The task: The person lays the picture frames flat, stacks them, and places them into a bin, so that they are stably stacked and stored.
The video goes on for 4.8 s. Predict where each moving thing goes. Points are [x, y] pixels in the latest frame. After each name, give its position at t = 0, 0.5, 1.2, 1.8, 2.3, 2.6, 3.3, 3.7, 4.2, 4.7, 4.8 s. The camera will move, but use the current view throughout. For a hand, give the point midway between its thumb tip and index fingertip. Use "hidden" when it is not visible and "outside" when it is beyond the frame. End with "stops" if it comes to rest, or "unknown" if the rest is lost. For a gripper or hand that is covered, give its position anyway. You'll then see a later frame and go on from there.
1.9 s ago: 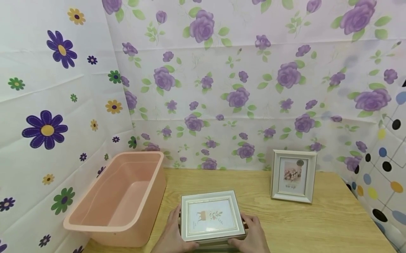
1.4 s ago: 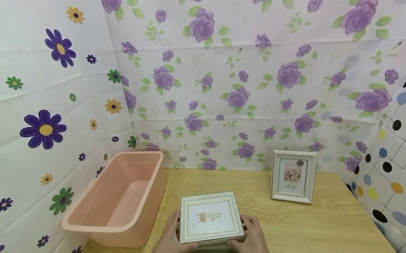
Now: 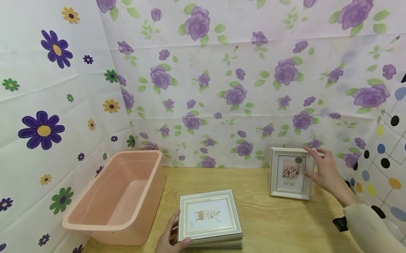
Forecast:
white picture frame with pink flower print: [291, 173] [291, 173] [285, 174] [278, 167] [266, 173] [257, 178] [226, 200] [224, 200] [218, 201] [211, 201] [210, 202]
left hand: [184, 218] [184, 219] [184, 219] [184, 219] [184, 219] [182, 214] [195, 195] [191, 198] [192, 208] [187, 209] [186, 210]
right hand: [298, 158] [295, 155] [295, 157] [297, 160] [288, 176] [279, 185] [251, 201] [247, 202] [241, 203] [232, 208] [231, 209]

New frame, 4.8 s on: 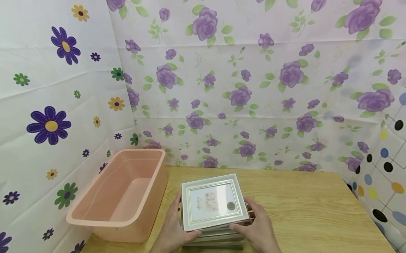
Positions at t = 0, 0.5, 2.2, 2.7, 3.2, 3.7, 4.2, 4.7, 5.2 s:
white picture frame with pink flower print: [213, 202] [212, 207] [210, 211] stops
pink plastic bin: [122, 194] [122, 194] [122, 194] [124, 194] [128, 195] [152, 181] [179, 169] [199, 168] [205, 169]
right hand: [234, 209] [231, 214] [237, 216] [237, 216] [237, 217] [237, 216] [239, 214] [237, 221] [236, 222]

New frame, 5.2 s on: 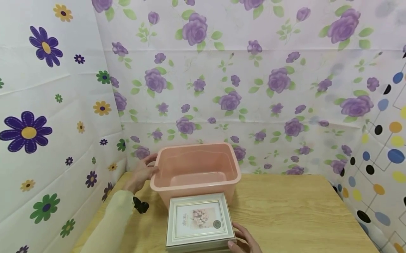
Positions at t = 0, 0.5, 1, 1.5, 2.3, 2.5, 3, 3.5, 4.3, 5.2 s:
white picture frame with pink flower print: [199, 219] [199, 219] [199, 219] [200, 219] [204, 222] [206, 226] [206, 217] [201, 174] [200, 147] [197, 160]
pink plastic bin: [196, 174] [199, 174] [201, 182] stops
stack of picture frames: [200, 251] [200, 251] [200, 251] [202, 251] outside outside outside [203, 212] [202, 175] [200, 178]
left hand: [158, 160] [159, 161] [153, 197] [174, 217] [175, 221] [174, 224] [166, 214] [162, 173] [170, 144] [178, 164]
right hand: [227, 228] [229, 222] [227, 215] [227, 215] [232, 218] [234, 221] [242, 211] [236, 167] [223, 139] [214, 160]

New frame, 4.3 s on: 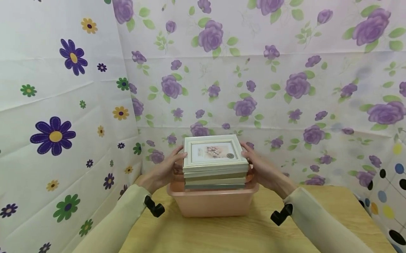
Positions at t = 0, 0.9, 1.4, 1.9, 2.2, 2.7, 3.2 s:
white picture frame with pink flower print: [214, 153] [211, 166] [214, 172] [213, 178] stops
left hand: [183, 149] [191, 170] [196, 174] [196, 178] [194, 171] [194, 168] [191, 168]
right hand: [238, 145] [228, 167] unknown

